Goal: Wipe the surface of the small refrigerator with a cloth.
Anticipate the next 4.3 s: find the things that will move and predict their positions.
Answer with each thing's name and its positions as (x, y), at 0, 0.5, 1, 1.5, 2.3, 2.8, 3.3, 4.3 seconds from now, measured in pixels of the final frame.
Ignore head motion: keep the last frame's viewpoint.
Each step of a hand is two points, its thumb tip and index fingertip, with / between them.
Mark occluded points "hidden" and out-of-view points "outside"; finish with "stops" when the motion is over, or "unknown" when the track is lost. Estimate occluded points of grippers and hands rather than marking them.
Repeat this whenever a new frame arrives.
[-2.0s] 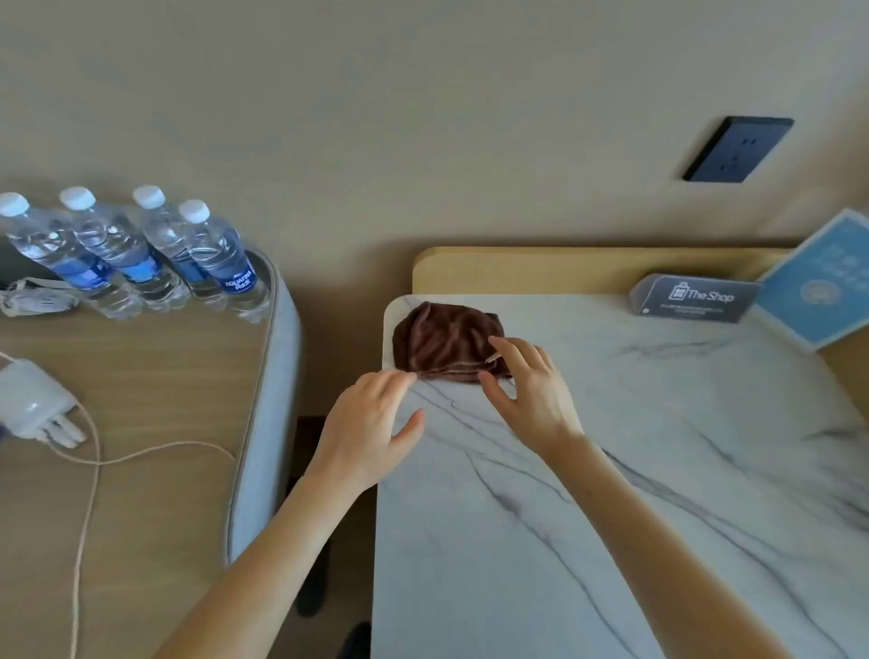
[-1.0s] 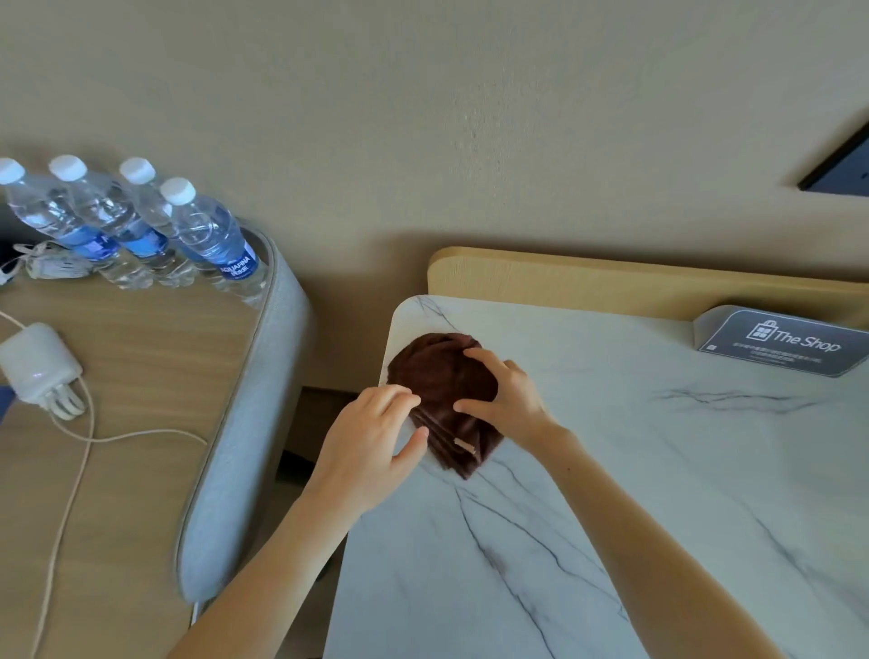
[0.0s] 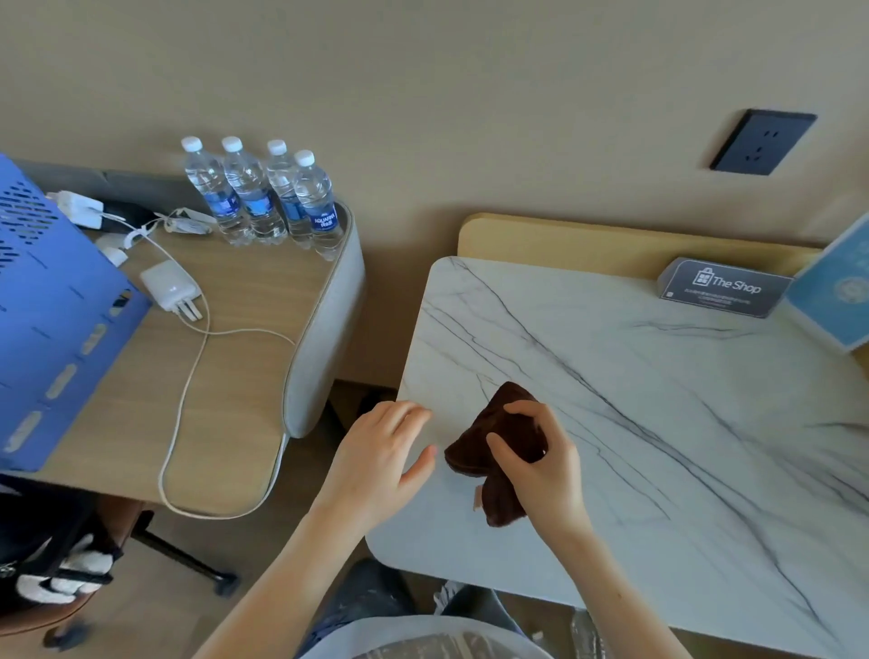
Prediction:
dark brown cloth: (498, 443) (489, 640) outside hidden hidden outside outside outside
left hand: (433, 447)/(428, 425) (397, 625)/(409, 555) outside outside outside outside outside (625, 644)/(626, 611)
right hand: (493, 439)/(506, 412) (481, 628)/(502, 611) outside unknown

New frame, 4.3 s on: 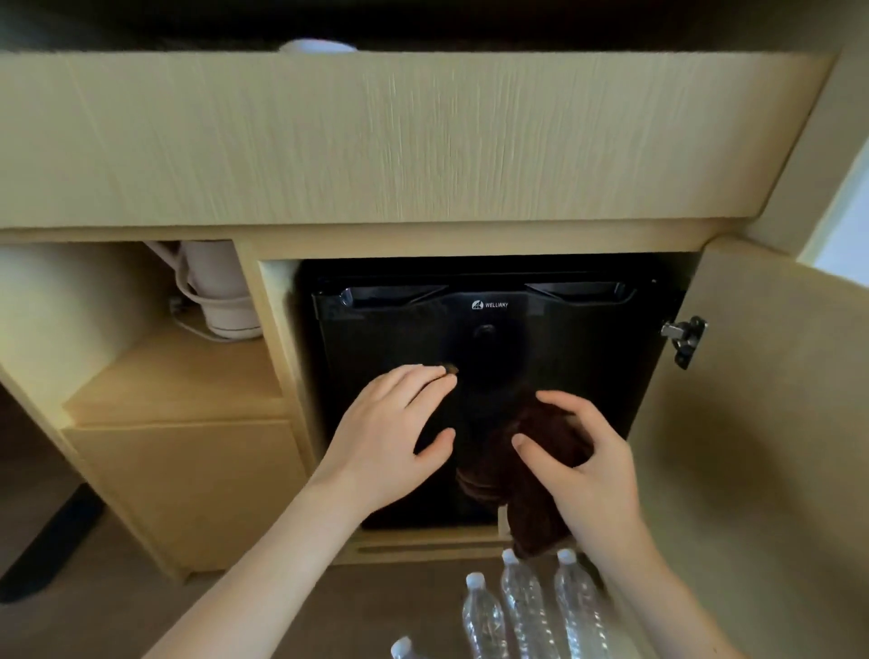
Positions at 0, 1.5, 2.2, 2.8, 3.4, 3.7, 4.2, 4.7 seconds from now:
dark brown cloth: (530, 465) (522, 377) (541, 379) (559, 367) (523, 371) (574, 364) (578, 367) (572, 363)
left hand: (449, 426)/(448, 378) (405, 361)/(410, 306) stops
right hand: (514, 441)/(534, 399) (515, 344)/(555, 336) (537, 343)/(569, 332) (563, 327)/(594, 320) (518, 332)/(547, 317) (585, 323)/(616, 316) (597, 318)/(624, 318) (588, 317)/(620, 314)

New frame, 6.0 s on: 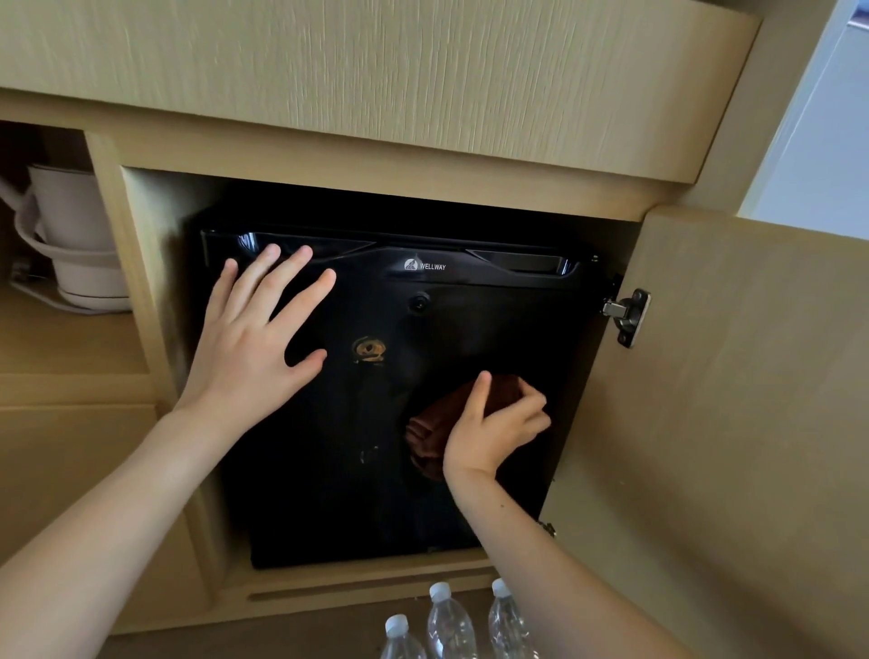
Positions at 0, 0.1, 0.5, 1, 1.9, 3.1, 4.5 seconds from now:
dark brown cloth: (459, 419) (466, 397) (450, 437) (425, 410) (413, 417) (372, 379) (326, 350)
left hand: (317, 339)/(322, 265) (315, 338)/(322, 264) (314, 343)/(316, 273) (291, 369)/(286, 304) (287, 372)/(287, 304) (291, 351)/(221, 268) (287, 361)/(206, 285)
right hand: (481, 373)/(508, 383) (484, 344)/(514, 350) (456, 392)/(492, 391) (400, 388)/(433, 372) (357, 416)/(368, 388) (344, 351)/(373, 339) (278, 306)/(302, 292)

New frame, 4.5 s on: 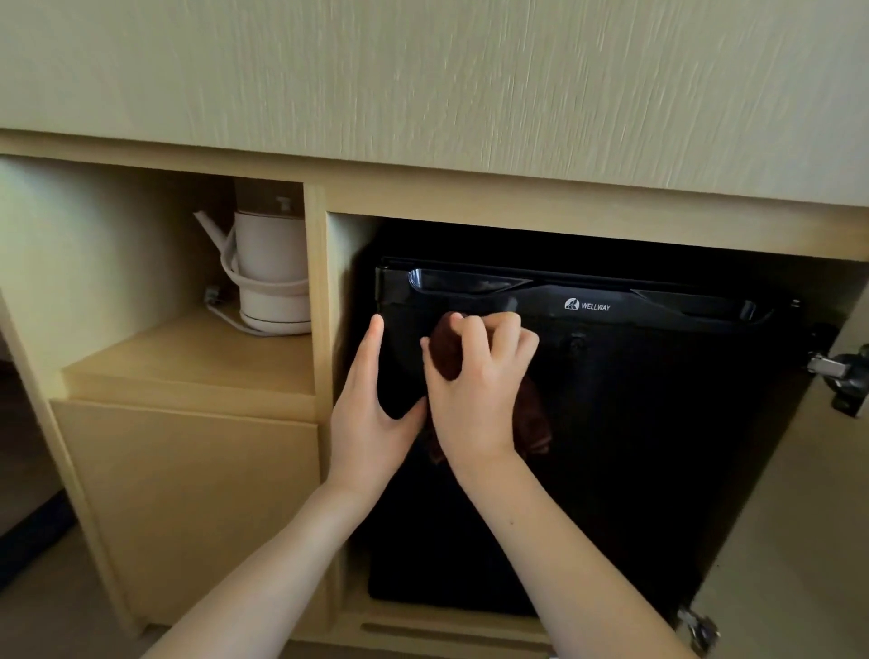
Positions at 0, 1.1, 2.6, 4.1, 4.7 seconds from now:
dark brown cloth: (475, 387) (494, 377) (437, 377) (454, 465) (482, 496)
left hand: (431, 395)/(375, 318) (368, 362)/(358, 308) (339, 399)/(303, 310) (345, 390)/(341, 340) (415, 396)/(370, 325)
right hand: (433, 340)/(456, 328) (457, 335)/(486, 323) (381, 350)/(395, 324) (407, 439)/(420, 411) (455, 462)/(485, 452)

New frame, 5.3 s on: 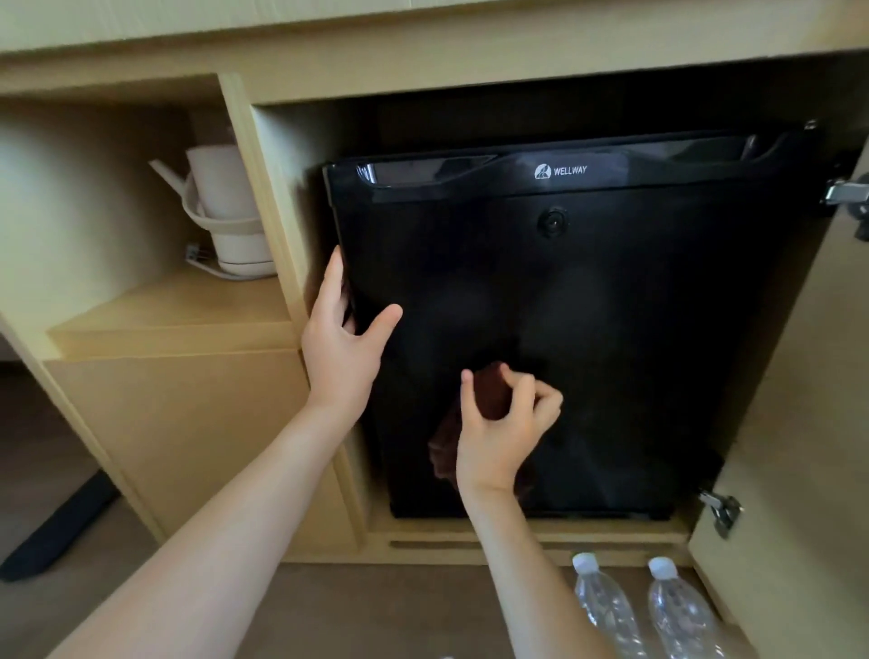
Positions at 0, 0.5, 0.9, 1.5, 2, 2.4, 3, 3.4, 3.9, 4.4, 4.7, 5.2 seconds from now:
dark brown cloth: (474, 419) (491, 393) (448, 402) (406, 422) (407, 462) (421, 441) (492, 441) (514, 382) (527, 366) (553, 367) (554, 444) (577, 415)
left hand: (396, 312)/(340, 251) (397, 313)/(335, 255) (391, 313)/(338, 262) (356, 330)/(341, 284) (370, 332)/(333, 287) (379, 335)/(336, 286) (412, 334)/(363, 265) (418, 335)/(366, 263) (435, 328)/(405, 255) (449, 331)/(410, 265) (454, 334)/(418, 271) (464, 335)/(430, 273)
right hand: (461, 375)/(487, 375) (505, 333)/(532, 345) (449, 353)/(485, 357) (406, 378)/(434, 372) (418, 418)/(453, 420) (436, 395)/(466, 405) (521, 397)/(545, 413) (535, 325)/(567, 336) (546, 306)/(578, 317) (581, 306)/(612, 322) (602, 402)/(614, 423) (627, 368)/(634, 385)

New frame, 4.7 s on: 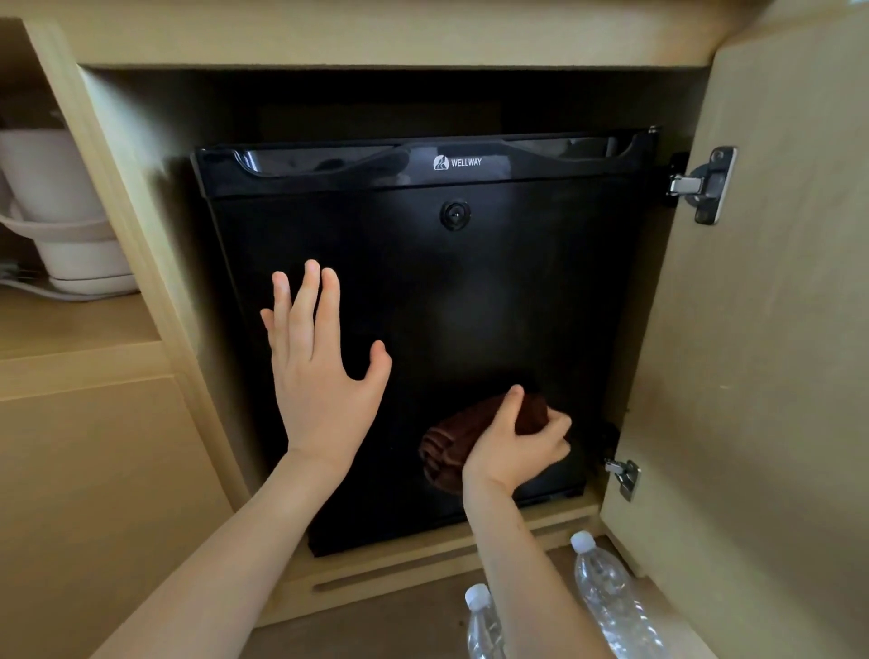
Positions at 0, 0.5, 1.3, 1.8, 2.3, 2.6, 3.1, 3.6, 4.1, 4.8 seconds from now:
dark brown cloth: (478, 438) (497, 404) (505, 442) (529, 460) (541, 389) (533, 393) (564, 340) (561, 310) (550, 344) (532, 431)
left hand: (366, 336)/(320, 269) (377, 335)/(334, 271) (426, 355)/(400, 290) (428, 385)/(401, 322) (428, 386)/(401, 324) (428, 388)/(403, 325) (427, 389)/(405, 325) (431, 389)/(404, 327) (427, 392)/(404, 325) (417, 397)/(403, 330)
right hand: (517, 389)/(530, 407) (536, 352)/(544, 368) (546, 389)/(554, 405) (574, 413)/(582, 432) (569, 342)/(585, 358) (544, 358)/(580, 354) (575, 319)/(604, 294) (561, 285)/(616, 257) (556, 319)/(612, 304) (535, 404)/(587, 399)

